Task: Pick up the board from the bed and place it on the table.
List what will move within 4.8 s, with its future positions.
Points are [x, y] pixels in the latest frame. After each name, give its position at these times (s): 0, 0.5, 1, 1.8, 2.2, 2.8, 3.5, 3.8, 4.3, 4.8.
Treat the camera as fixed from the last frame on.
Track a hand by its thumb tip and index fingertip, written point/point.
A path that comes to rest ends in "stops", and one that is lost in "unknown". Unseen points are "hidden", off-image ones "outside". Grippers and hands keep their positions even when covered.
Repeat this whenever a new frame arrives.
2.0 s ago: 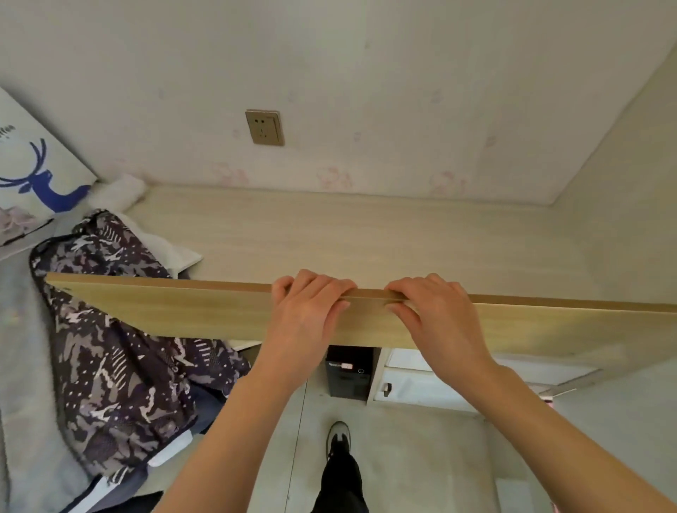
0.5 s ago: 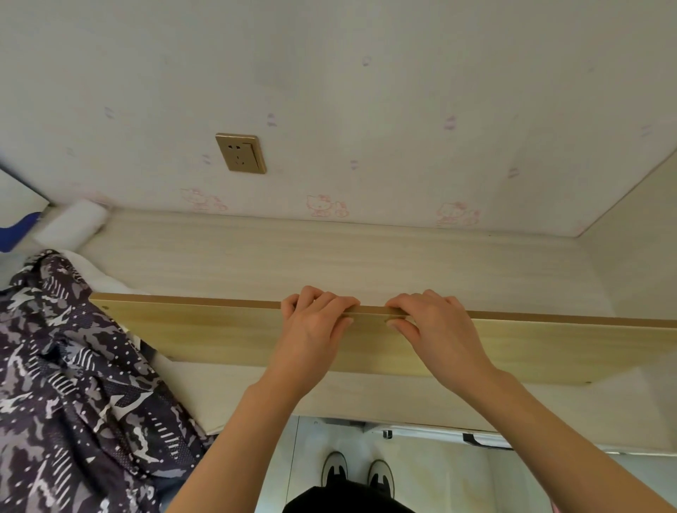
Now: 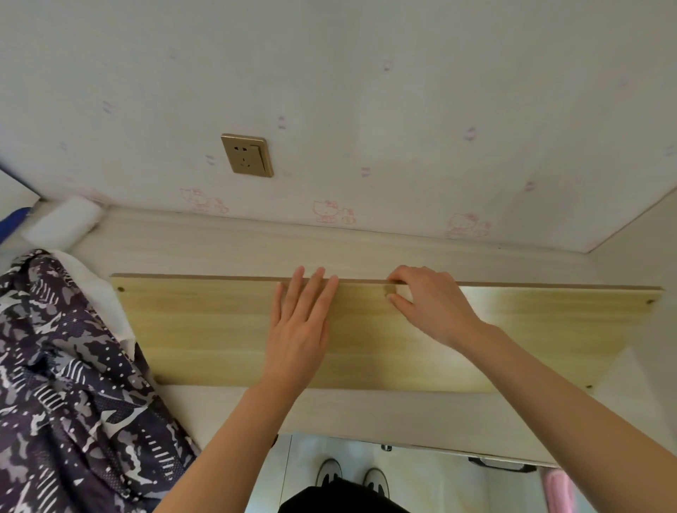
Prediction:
long wooden board: [376, 333] [366, 336] [364, 343] [362, 347] [363, 347] [347, 331] [353, 337] [344, 337] stops
left hand: [319, 316]/[329, 277] [306, 346]/[295, 311] [306, 350]/[294, 316] [304, 352]/[295, 320] [289, 373]/[276, 339] [274, 353]/[264, 322] [270, 363]/[260, 335] [275, 372]/[259, 347] [316, 429]/[310, 399] outside
right hand: [385, 294]/[387, 278] [359, 305]/[372, 275] [354, 314]/[368, 285] [380, 348]/[388, 319] [397, 383]/[407, 350] [376, 366]/[389, 334] [376, 374]/[389, 339] [380, 376]/[390, 340] [412, 428]/[420, 393] outside

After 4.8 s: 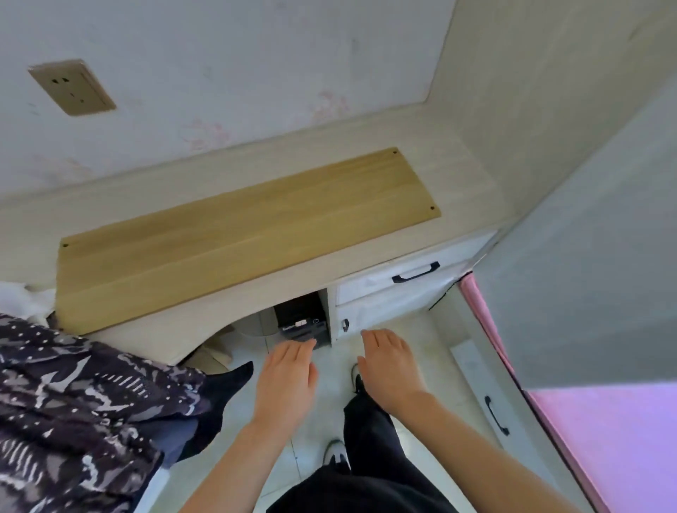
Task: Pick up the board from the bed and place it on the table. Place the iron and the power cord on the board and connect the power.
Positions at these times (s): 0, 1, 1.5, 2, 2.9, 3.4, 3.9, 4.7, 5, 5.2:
left hand: [312, 362]/[312, 338] outside outside outside outside outside outside outside outside outside
right hand: [361, 354]/[364, 328] outside outside outside outside outside outside outside outside outside

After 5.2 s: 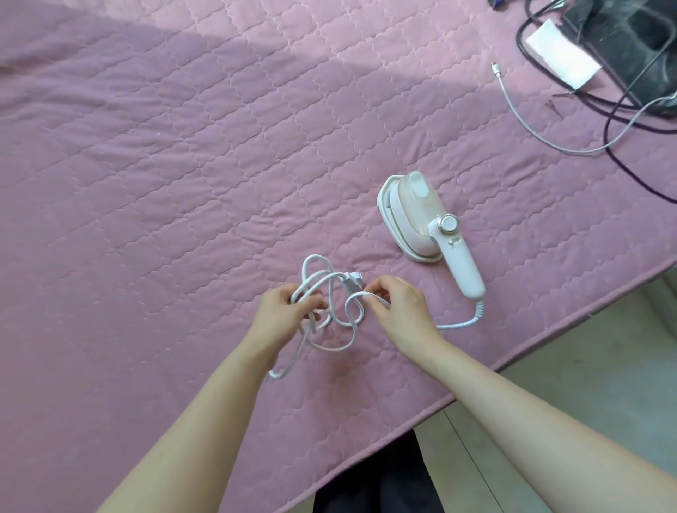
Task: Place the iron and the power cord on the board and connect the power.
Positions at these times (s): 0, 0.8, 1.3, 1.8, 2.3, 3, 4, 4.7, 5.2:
small cream handheld iron: [438, 226] [438, 226] [433, 220] [440, 211] [470, 199] [499, 192] hidden hidden hidden
white oval iron base: [399, 222] [399, 222] [399, 222] [399, 222] [412, 212] [398, 237] hidden hidden hidden
white power cord with plug: [323, 301] [364, 301] [396, 278] [407, 281] [417, 279] [376, 338] hidden hidden hidden
left hand: [318, 298]/[320, 298] [363, 266]/[362, 281] [392, 242]/[395, 240] [394, 249]/[396, 249] [416, 234]/[406, 239] [386, 278]/[379, 287] unknown
right hand: [367, 294]/[368, 297] [449, 258]/[445, 248] [443, 258]/[460, 253] [448, 247]/[466, 248] [474, 236]/[491, 240] [512, 253]/[535, 255] unknown

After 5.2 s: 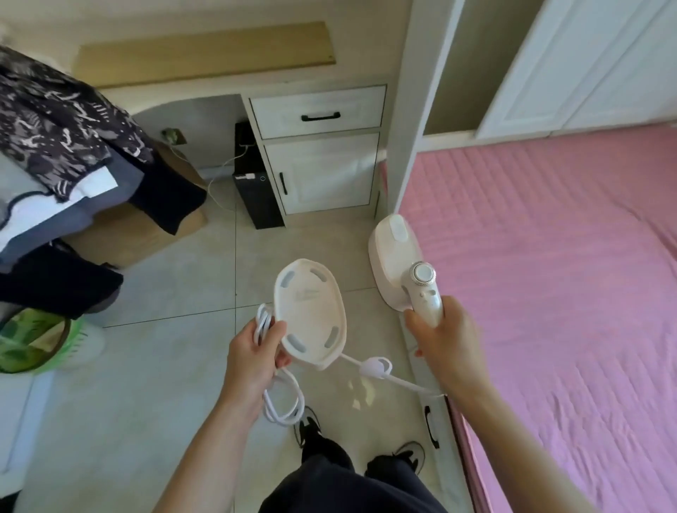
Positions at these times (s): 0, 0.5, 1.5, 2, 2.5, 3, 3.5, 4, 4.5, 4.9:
small cream handheld iron: [407, 271] [299, 227] [287, 61] [287, 21] [307, 9] [320, 4] [320, 13] [320, 15] [306, 18] [296, 25]
white oval iron base: [310, 313] [229, 272] [244, 116] [250, 80] [275, 67] [290, 65] [294, 65] [296, 74] stops
white power cord with plug: [278, 376] [188, 325] [217, 128] [218, 81] [250, 64] [274, 63] [279, 63] [278, 53] [268, 56] [258, 52]
left hand: [284, 324]/[283, 335] [192, 275]/[193, 286] [216, 95]/[219, 101] [222, 50]/[224, 63] [254, 37]/[255, 44] [274, 37]/[275, 41] [278, 39]/[277, 43] [287, 49]/[281, 39] [270, 44]/[267, 38] [261, 40]/[259, 36]
right hand: [409, 310]/[421, 320] [296, 259]/[309, 267] [286, 78]/[296, 82] [282, 35]/[290, 41] [304, 19]/[312, 28] [317, 13]/[324, 19] [317, 22]/[325, 28] [316, 25]/[325, 30] [306, 28]/[314, 31] [301, 35]/[310, 36]

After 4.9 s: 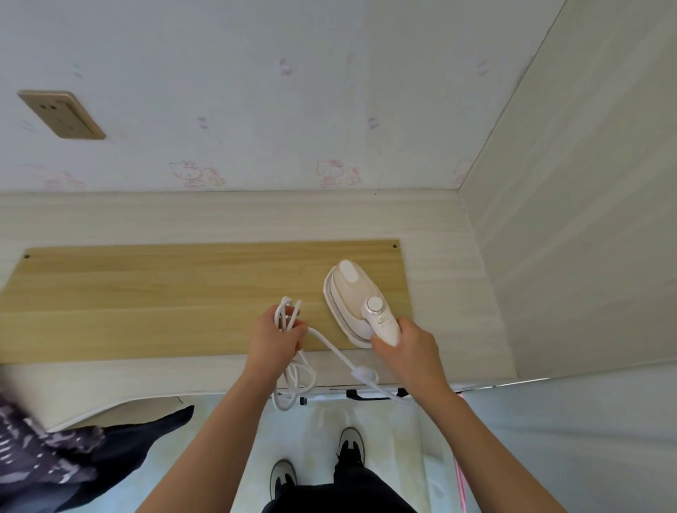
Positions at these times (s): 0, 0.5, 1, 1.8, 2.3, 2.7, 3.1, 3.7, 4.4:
small cream handheld iron: [365, 303] [357, 297] [347, 284] [362, 285] stops
white oval iron base: [344, 309] [338, 303] [333, 291] [343, 279] stops
white power cord with plug: [294, 358] [270, 337] [220, 324] [96, 311] [80, 297] [66, 255] [52, 241] [20, 230] outside
left hand: [302, 329]/[300, 320] [262, 295]/[267, 297] [206, 281]/[211, 279] [69, 266]/[90, 264] [55, 250]/[71, 251] [40, 229]/[74, 243] [6, 218]/[31, 228] outside outside
right hand: [374, 337]/[388, 339] [354, 328]/[370, 331] [328, 309]/[346, 317] [200, 295]/[218, 268] [89, 326]/[105, 332] [148, 249]/[133, 268] [194, 232]/[179, 249] [217, 246]/[212, 257] [31, 179]/[40, 172]

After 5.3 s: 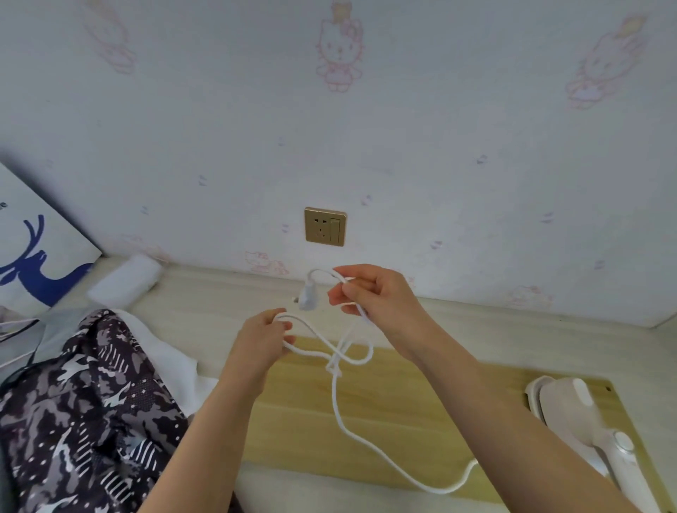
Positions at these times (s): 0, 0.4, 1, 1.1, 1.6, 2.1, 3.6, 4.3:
white power cord with plug: [336, 351] [345, 350] [350, 346] [349, 350] [354, 345] [351, 338] stops
left hand: [280, 325]/[292, 318] [283, 271]/[303, 286] [295, 255]/[294, 246] [304, 256]/[306, 244] [316, 256]/[318, 245] [313, 250]/[319, 241] [307, 272]/[309, 267] [426, 450]/[425, 426]
right hand: [347, 288]/[335, 274] [328, 313]/[314, 299] [331, 265]/[324, 258] [330, 248]/[330, 241] [325, 248]/[325, 243] [320, 246]/[323, 243] [347, 270]/[351, 264] [479, 442]/[471, 416]

